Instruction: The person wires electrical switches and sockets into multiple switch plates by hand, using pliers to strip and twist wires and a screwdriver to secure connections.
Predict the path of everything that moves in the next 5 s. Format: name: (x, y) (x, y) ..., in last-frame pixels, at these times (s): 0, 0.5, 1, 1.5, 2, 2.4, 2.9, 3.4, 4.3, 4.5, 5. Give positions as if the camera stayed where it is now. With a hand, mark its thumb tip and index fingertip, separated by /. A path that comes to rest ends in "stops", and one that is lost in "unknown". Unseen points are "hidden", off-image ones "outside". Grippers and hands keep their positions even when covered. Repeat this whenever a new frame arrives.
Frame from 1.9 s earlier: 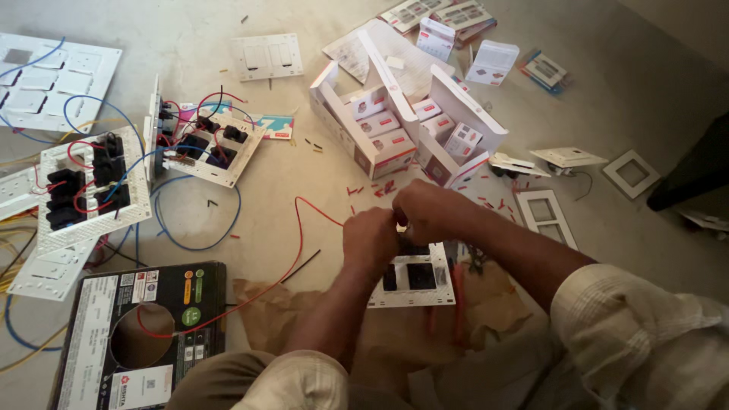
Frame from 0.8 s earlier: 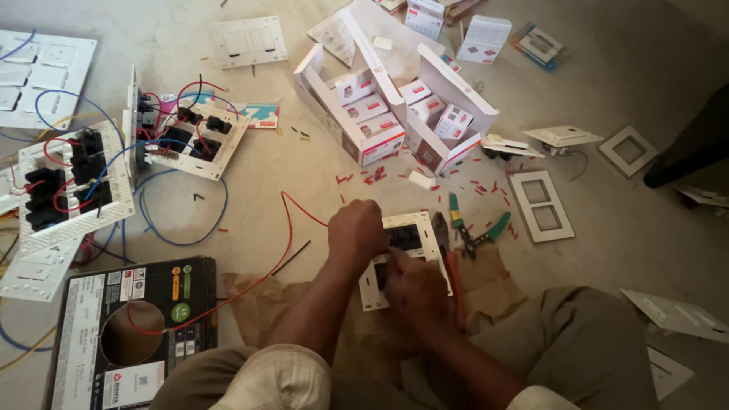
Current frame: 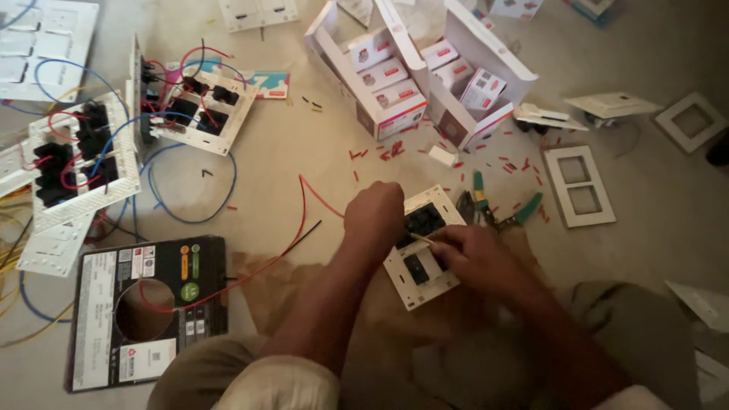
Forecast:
white switch plate with black modules: (421, 247) (423, 246) (413, 242) (393, 250) (414, 257) (409, 258) (412, 260) (414, 259) (416, 272) stops
yellow tester screwdriver: (425, 239) (456, 224) (446, 225) (435, 236) (452, 238) (451, 236) (449, 236) (429, 233) (405, 222) (407, 227) (408, 230)
left hand: (391, 210)/(392, 210) (393, 217)/(388, 215) (388, 209)/(387, 216) (383, 212)/(382, 215) (397, 230)/(395, 231) (393, 232)/(390, 226) (392, 228)/(391, 230) (391, 225)/(388, 219) (409, 228)/(397, 217) (406, 232)/(397, 214) (399, 237)/(396, 228)
right hand: (434, 248)/(430, 242) (457, 235)/(467, 223) (444, 235)/(452, 227) (434, 254)/(440, 241) (460, 257)/(459, 245) (452, 255)/(453, 240) (453, 257)/(452, 243) (437, 237)/(442, 226) (411, 238)/(408, 231) (415, 238)/(424, 231) (422, 245)/(413, 226)

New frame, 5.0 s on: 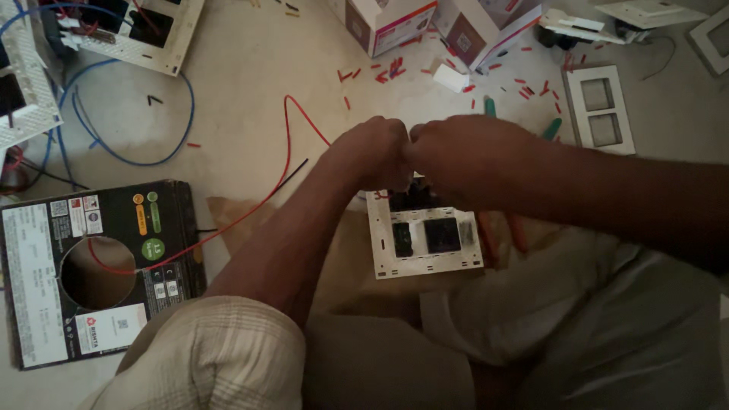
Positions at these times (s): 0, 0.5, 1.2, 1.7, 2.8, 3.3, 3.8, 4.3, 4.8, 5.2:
left hand: (401, 176)/(395, 164) (400, 186)/(388, 170) (405, 189)/(394, 166) (401, 183)/(401, 159) (406, 184)/(406, 157) (406, 181)/(394, 155) (403, 180)/(392, 164) (401, 183)/(397, 167) (401, 214)/(416, 162) (397, 213)/(416, 162)
right hand: (434, 191)/(422, 166) (431, 194)/(450, 184) (440, 192)/(450, 179) (441, 193)/(412, 172) (428, 191)/(413, 172) (442, 187)/(448, 173) (433, 187)/(448, 172) (441, 190)/(452, 170) (442, 182)/(450, 160) (444, 185)/(452, 176)

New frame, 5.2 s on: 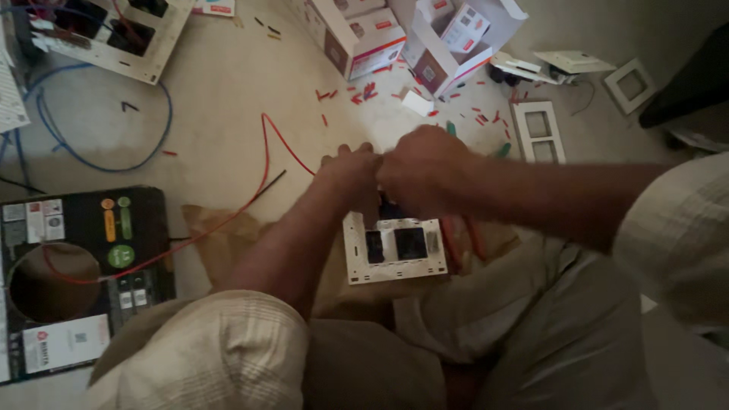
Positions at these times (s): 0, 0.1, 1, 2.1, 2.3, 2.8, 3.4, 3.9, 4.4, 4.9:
white switch plate with black modules: (393, 231) (392, 229) (395, 226) (395, 214) (394, 214) (393, 215) (393, 211) stops
yellow tester screwdriver: (382, 189) (383, 185) (381, 183) (381, 173) (378, 177) stops
left hand: (364, 226)/(380, 180) (363, 224)/(377, 182) (363, 222)/(376, 176) (365, 209)/(360, 175) (367, 206)/(359, 171) (365, 206)/(357, 172) (366, 206)/(358, 170) (368, 197)/(355, 166) (366, 197)/(357, 166) (366, 203)/(354, 165)
right hand: (407, 197)/(413, 189) (393, 196)/(401, 182) (408, 201)/(411, 185) (409, 177)/(407, 167) (416, 181)/(417, 175) (414, 188)/(423, 175) (401, 176)/(407, 168) (413, 183)/(418, 169) (393, 174)/(397, 166) (394, 178)/(408, 170)

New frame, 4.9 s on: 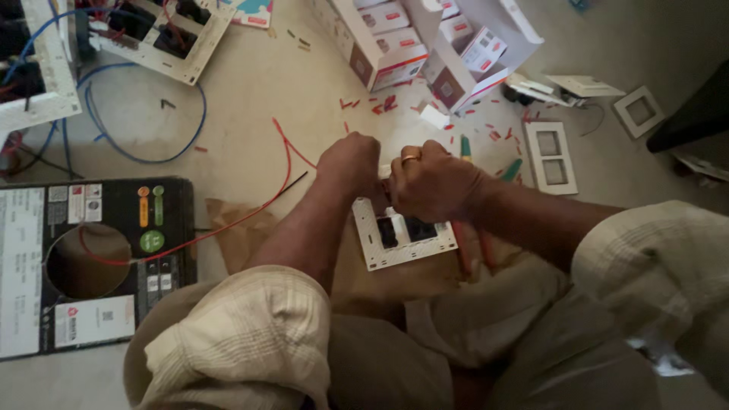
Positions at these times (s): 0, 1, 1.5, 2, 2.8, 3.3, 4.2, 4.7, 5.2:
white switch plate with black modules: (401, 216) (403, 217) (401, 216) (396, 217) (385, 201) (384, 199) stops
long red wire: (287, 175) (289, 174) (290, 172) (285, 177) (184, 237) (185, 242) (273, 196) stops
yellow tester screwdriver: (387, 187) (392, 180) (390, 185) (385, 188) (450, 176) (456, 168) (467, 153) stops
red-handled pliers: (475, 239) (475, 239) (475, 239) (475, 239) (475, 239) (475, 239) (466, 185) (464, 195) (451, 197)
left hand: (375, 209)/(367, 173) (375, 210)/(370, 172) (370, 182)/(368, 167) (368, 183)/(365, 171) (326, 158)/(328, 134) (401, 130)/(388, 144) (392, 185)/(375, 172) (381, 166)/(377, 170) (388, 180)/(381, 186)
right hand: (405, 184)/(419, 178) (409, 187)/(418, 173) (405, 189)/(417, 179) (400, 194)/(413, 188) (430, 187)/(437, 183) (412, 191)/(414, 172) (449, 189)/(467, 196) (453, 237)/(457, 235) (439, 237)/(434, 235)

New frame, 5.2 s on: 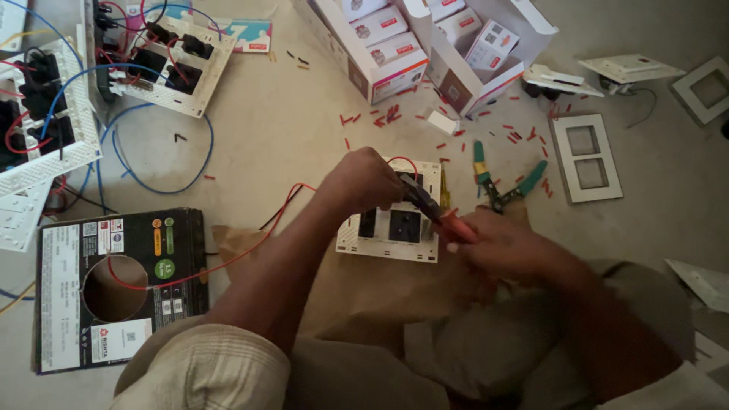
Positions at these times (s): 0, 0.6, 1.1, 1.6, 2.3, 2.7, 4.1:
long red wire: (278, 216) (276, 215) (278, 217) (190, 276) (202, 273) (213, 266) (213, 275)
red-handled pliers: (449, 221) (442, 216) (442, 212) (438, 201) (435, 200) (436, 207) (440, 197)
left hand: (396, 193)/(391, 199) (393, 191)/(388, 194) (399, 183)/(392, 184) (389, 170)/(390, 170) (391, 167)/(389, 166) (393, 166)/(388, 162) (406, 154)/(407, 162)
right hand: (452, 254)/(448, 250) (441, 245)/(439, 245) (439, 238)/(444, 244) (428, 228)/(449, 243) (427, 217)/(427, 224) (424, 221)/(416, 221) (426, 214)/(419, 215)

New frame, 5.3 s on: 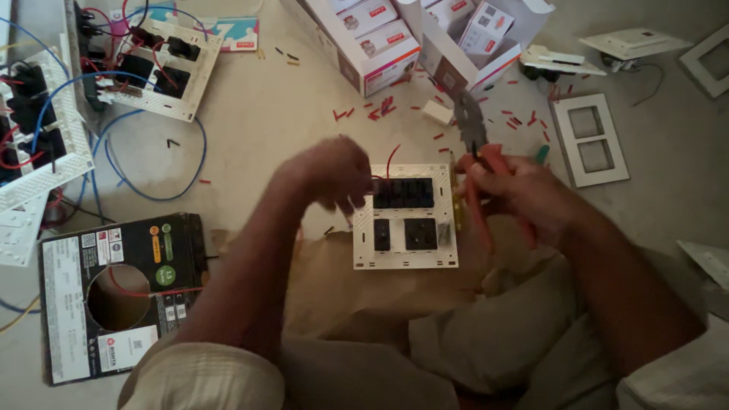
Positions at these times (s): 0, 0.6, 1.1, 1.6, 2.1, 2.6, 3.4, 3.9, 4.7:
long red wire: (188, 289) (188, 289) (188, 289) (188, 289) (188, 289) (233, 260) (267, 213) (277, 226) (240, 269)
red-handled pliers: (485, 163) (447, 163) (446, 168) (444, 165) (443, 166) (450, 167) (447, 175) (444, 175) (452, 172)
left hand: (370, 188)/(363, 195) (402, 126)/(401, 131) (409, 139)/(406, 143) (405, 140)/(402, 137) (404, 139)/(402, 141) (431, 157)/(400, 156) (412, 145)/(404, 155) (406, 151)/(411, 148) (439, 163)/(391, 159)
right hand: (478, 166)/(462, 166) (446, 188)/(432, 173) (440, 188)/(438, 172) (437, 188)/(431, 172) (437, 190)/(427, 182) (442, 188)/(440, 198) (442, 200)/(442, 195) (439, 201)/(436, 191) (450, 197)/(450, 215)

